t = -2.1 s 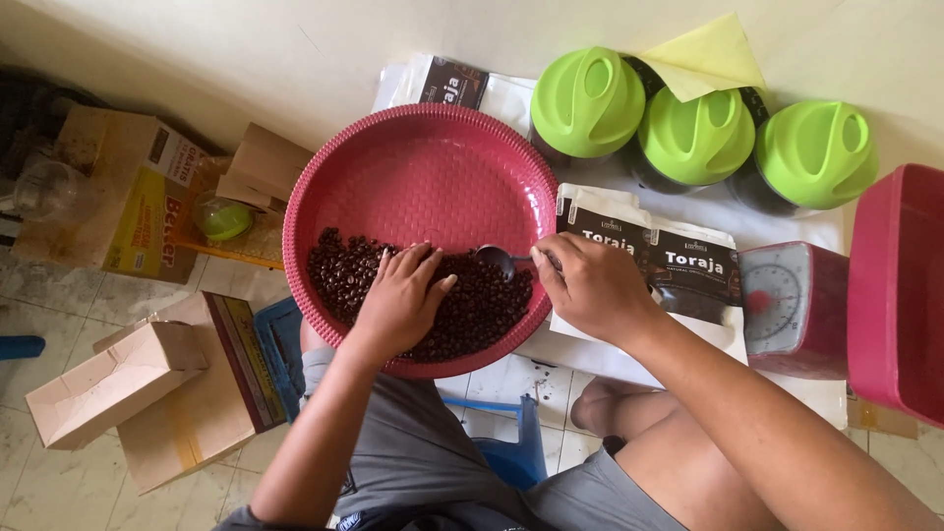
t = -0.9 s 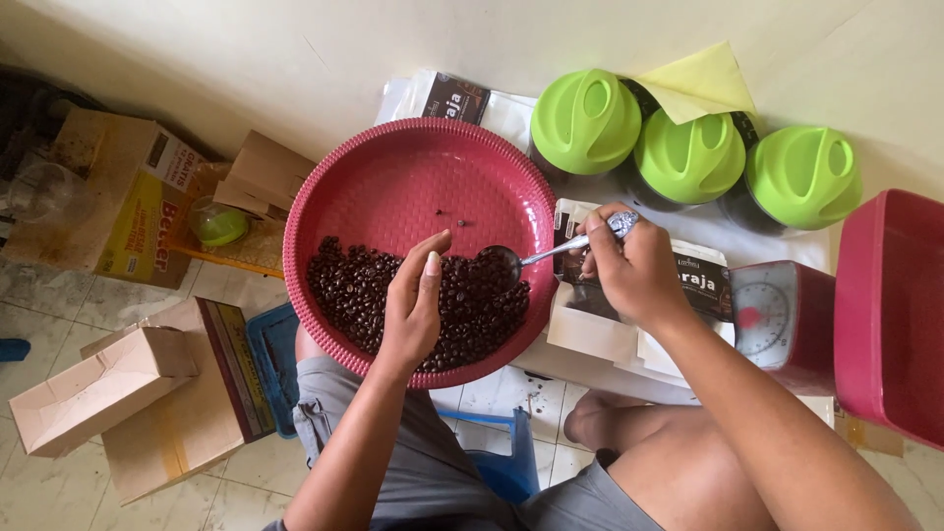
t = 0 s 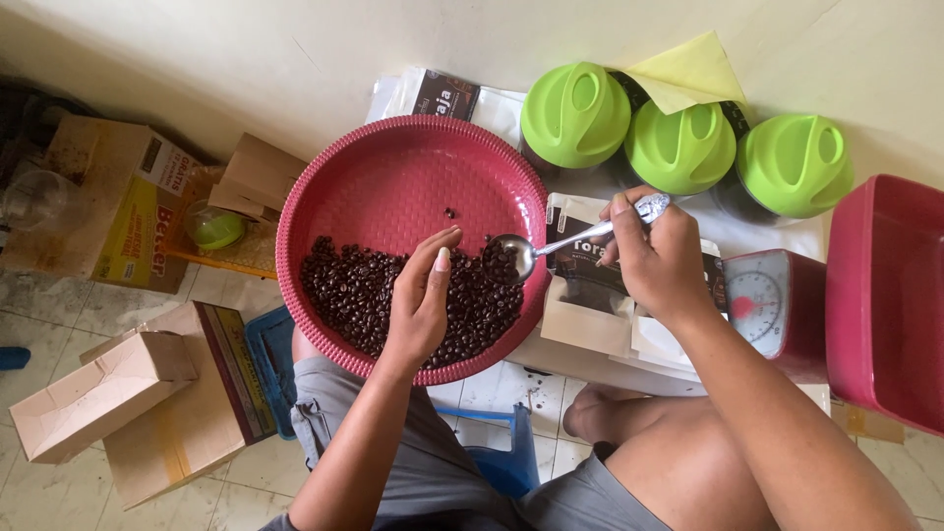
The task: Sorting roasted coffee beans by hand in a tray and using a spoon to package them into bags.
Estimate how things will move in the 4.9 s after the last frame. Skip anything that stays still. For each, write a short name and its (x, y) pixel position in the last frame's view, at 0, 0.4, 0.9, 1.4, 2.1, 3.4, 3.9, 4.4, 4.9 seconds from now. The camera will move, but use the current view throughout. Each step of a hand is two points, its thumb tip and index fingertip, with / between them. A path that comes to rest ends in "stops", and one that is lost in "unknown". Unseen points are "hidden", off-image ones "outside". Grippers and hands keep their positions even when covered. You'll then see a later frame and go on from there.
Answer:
metal spoon: (572, 239) (574, 241) (579, 243) (593, 235) (602, 235) (747, 237) outside outside (739, 274)
left hand: (442, 254)/(462, 232) (443, 255)/(463, 232) (446, 253)/(466, 231) (434, 229)/(453, 211) (430, 263)/(442, 260) (497, 292)/(532, 287) (533, 305)/(552, 296) (528, 301)/(546, 292) (488, 287)/(502, 274)
right hand: (625, 200)/(604, 221) (626, 202)/(606, 226) (632, 200)/(612, 225) (650, 192)/(628, 216) (661, 192)/(637, 215) (859, 204)/(818, 224) outside outside (768, 310)/(785, 287)

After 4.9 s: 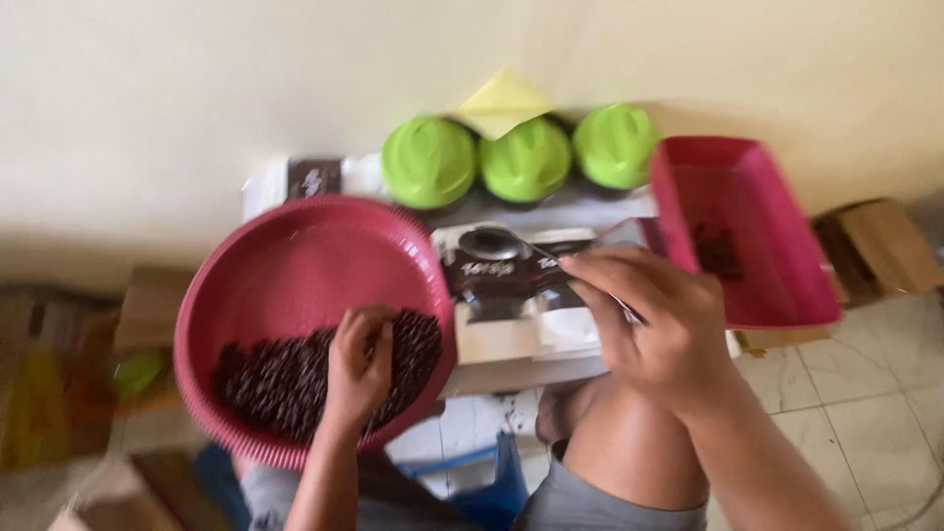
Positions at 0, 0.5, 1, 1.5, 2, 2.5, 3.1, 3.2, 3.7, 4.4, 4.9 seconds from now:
metal spoon: (541, 257) (411, 281) (410, 294) (418, 294) (425, 283) (424, 283) (422, 288) (422, 287) (430, 278) (441, 268) (451, 253)
left hand: (386, 331)/(395, 315) (356, 338)/(351, 317) (390, 348)/(369, 318) (373, 339)/(365, 311) (392, 345)/(375, 306) (364, 336)/(362, 314) (374, 331)/(374, 311) (370, 329)/(369, 310) (389, 330)/(379, 299) (347, 286)/(348, 263) (376, 309)/(380, 305)
right hand: (577, 278)/(572, 257) (409, 266)/(405, 265) (412, 278)/(415, 278) (425, 264)/(427, 276) (442, 240)/(442, 263) (441, 242)/(442, 262) (437, 247)/(438, 267) (439, 246)/(441, 266) (446, 235)/(448, 253) (461, 223)/(461, 242) (478, 211)/(472, 226)

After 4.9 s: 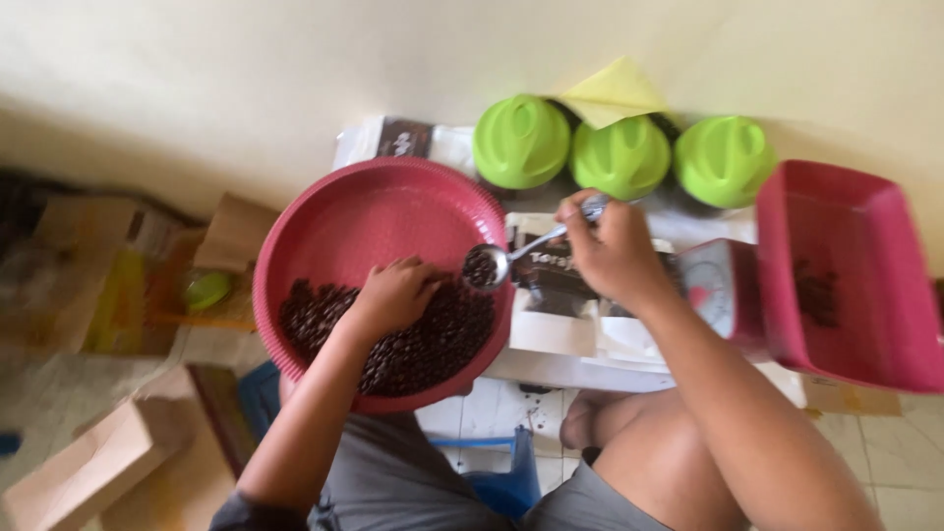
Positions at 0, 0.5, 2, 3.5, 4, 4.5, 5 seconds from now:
metal spoon: (531, 245) (553, 256) (589, 280) outside (620, 296) (495, 284) (479, 277)
left hand: (437, 285)/(439, 282) (446, 301)/(453, 282) (495, 353)/(480, 322) (679, 299)/(674, 258) (429, 270)/(430, 244) (413, 290)/(411, 267) (413, 292)/(412, 272)
right hand: (569, 207)/(558, 222) (585, 207)/(576, 230) (639, 210)/(617, 233) outside (654, 316)/(642, 307) (508, 288)/(502, 283) (490, 277)/(487, 272)

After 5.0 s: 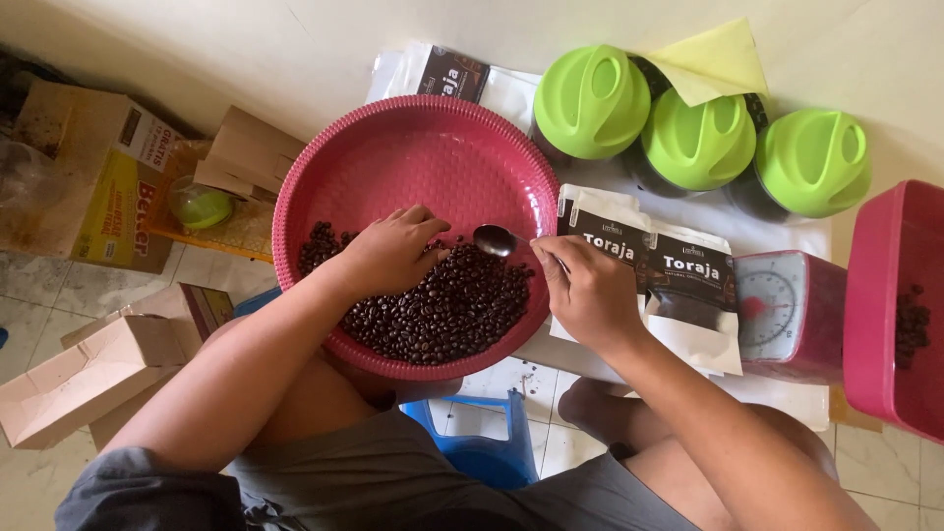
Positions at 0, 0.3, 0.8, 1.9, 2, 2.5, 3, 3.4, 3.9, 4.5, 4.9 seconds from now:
metal spoon: (527, 249) (524, 259) (514, 277) (561, 264) (565, 263) (575, 259) (582, 256) (588, 253) (612, 242) (745, 250) outside
left hand: (444, 253)/(444, 231) (443, 250)/(442, 226) (441, 250)/(444, 229) (443, 225)/(450, 203) (442, 226)/(448, 204) (440, 229)/(445, 209) (437, 231)/(442, 212) (439, 234)/(442, 214) (447, 249)/(450, 229) (477, 277)/(490, 255) (534, 311)/(549, 294)
right hand: (540, 252)/(536, 245) (549, 252)/(545, 255) (550, 260)/(536, 270) (607, 234)/(590, 250) (609, 231)/(589, 248) (631, 223)/(610, 241) (641, 221)/(616, 241) (648, 219)/(623, 236) (683, 211)/(654, 228) (854, 239)/(812, 245) outside

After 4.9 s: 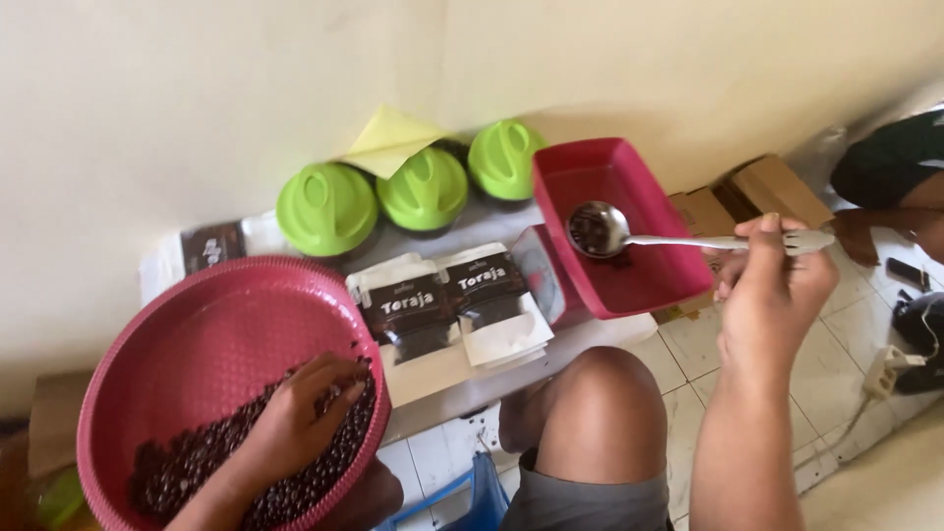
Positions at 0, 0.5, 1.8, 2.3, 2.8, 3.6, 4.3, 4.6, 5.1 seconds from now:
metal spoon: (686, 240) (722, 260) (698, 248) (652, 263) (637, 261) (459, 322) (413, 289) (417, 297) (421, 300)
left hand: (358, 396)/(365, 373) (334, 393)/(342, 372) (337, 390)/(342, 374) (335, 387)/(334, 356) (335, 387)/(333, 357) (320, 381)/(320, 355) (327, 378)/(355, 340) (349, 391)/(369, 356) (292, 373)/(318, 347)
right hand: (766, 224)/(744, 235) (780, 264)/(764, 264) (747, 292)/(746, 273) (724, 288)/(707, 276) (706, 286)/(689, 273) (500, 335)/(491, 320) (442, 288)/(431, 283) (442, 297)/(430, 289) (456, 302)/(442, 295)

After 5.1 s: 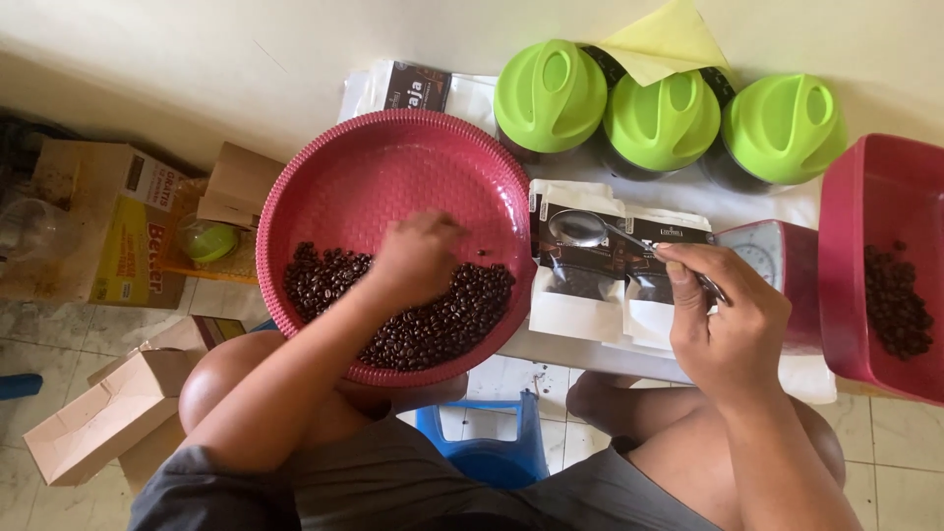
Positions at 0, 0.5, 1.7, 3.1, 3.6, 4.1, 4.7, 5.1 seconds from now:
metal spoon: (634, 243) (633, 244) (624, 254) (572, 266) (566, 268) (564, 271) (556, 273) (521, 268)
left hand: (437, 245)/(467, 232) (409, 259)/(435, 249) (393, 244)/(413, 229) (400, 255)/(414, 252) (404, 255)/(422, 253) (430, 269)/(449, 257) (443, 277)/(471, 264) (415, 257)/(432, 240)
right hand: (673, 264)/(667, 250) (676, 266)/(672, 253) (671, 268)/(651, 263) (619, 285)/(599, 278) (606, 286)/(588, 278) (601, 289)/(585, 279) (590, 290)/(574, 282) (539, 289)/(532, 278)

